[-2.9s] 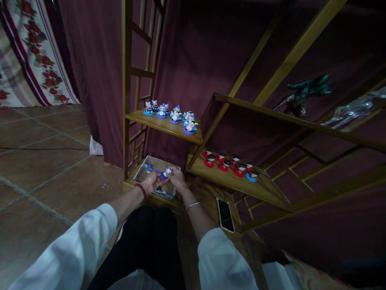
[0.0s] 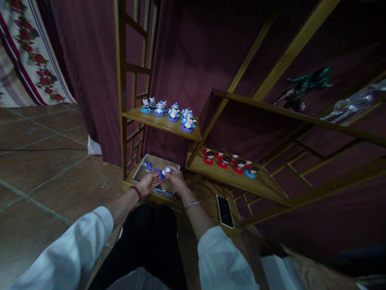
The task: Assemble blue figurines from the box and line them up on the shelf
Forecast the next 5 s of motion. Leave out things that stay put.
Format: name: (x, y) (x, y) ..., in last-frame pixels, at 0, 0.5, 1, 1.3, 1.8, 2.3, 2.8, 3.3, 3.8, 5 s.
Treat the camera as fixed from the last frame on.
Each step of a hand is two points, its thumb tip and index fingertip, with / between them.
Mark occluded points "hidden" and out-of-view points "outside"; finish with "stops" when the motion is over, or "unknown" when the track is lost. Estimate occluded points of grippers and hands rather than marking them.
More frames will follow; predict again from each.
right hand: (164, 172)/(166, 167) (164, 173)/(166, 169) (166, 174)/(166, 168) (166, 174)/(166, 169) (166, 175)/(166, 169) (166, 175)/(166, 169) (166, 176)/(166, 171) (167, 178)/(166, 173) (167, 179)/(164, 173) (165, 180)/(162, 175)

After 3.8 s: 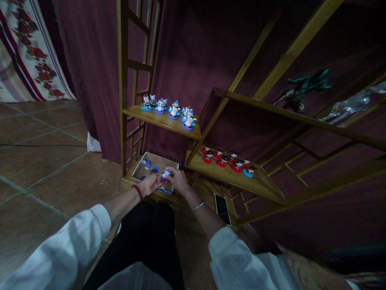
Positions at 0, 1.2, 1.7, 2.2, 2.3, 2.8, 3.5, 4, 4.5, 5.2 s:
white and purple figurine on round purple base: (166, 174) (164, 175) (165, 173) (166, 165) (166, 165) (164, 162) (165, 162) (164, 161) (164, 161) (162, 159)
left hand: (163, 176)/(164, 176) (161, 176)/(162, 175) (161, 174)/(164, 173) (163, 168)/(165, 166) (163, 168)/(165, 166) (163, 165)/(164, 163) (164, 165)/(165, 164) (164, 164)/(163, 162) (163, 164)/(163, 162) (164, 163)/(164, 159)
right hand: (166, 176)/(164, 170) (164, 177)/(161, 173) (166, 175)/(162, 170) (166, 168)/(166, 162) (166, 167)/(166, 161) (164, 165)/(164, 161) (165, 165)/(165, 161) (164, 163)/(164, 160) stops

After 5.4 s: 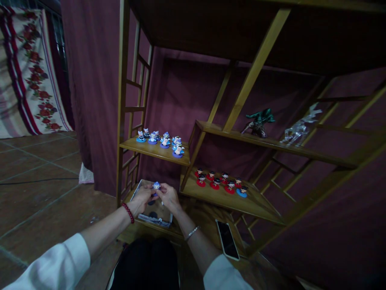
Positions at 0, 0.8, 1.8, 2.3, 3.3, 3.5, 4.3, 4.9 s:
white and purple figurine on round purple base: (156, 187) (154, 186) (152, 176) (152, 165) (163, 145) stops
left hand: (158, 191)/(158, 187) (157, 189)/(157, 186) (154, 181)/(153, 178) (153, 169)/(154, 167) (164, 146)/(161, 144) (164, 148)/(161, 147) stops
right hand: (156, 191)/(155, 186) (155, 190)/(154, 185) (153, 180)/(151, 176) (152, 173)/(152, 165) (175, 155)/(172, 149) (179, 156)/(176, 150) (175, 159)/(175, 153) (176, 158)/(175, 153)

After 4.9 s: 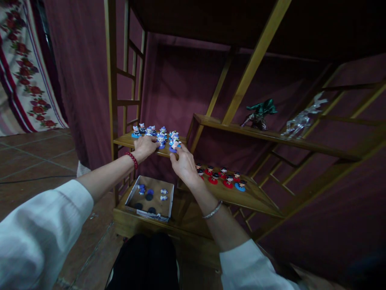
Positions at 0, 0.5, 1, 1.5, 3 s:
left hand: (160, 143)/(158, 143) (161, 143)/(158, 143) (161, 144)/(158, 143) (161, 144)/(157, 143) (152, 149)/(155, 147)
right hand: (173, 153)/(172, 148) (173, 153)/(172, 148) (173, 155)/(173, 148) (173, 158)/(174, 148) (164, 184)/(158, 177)

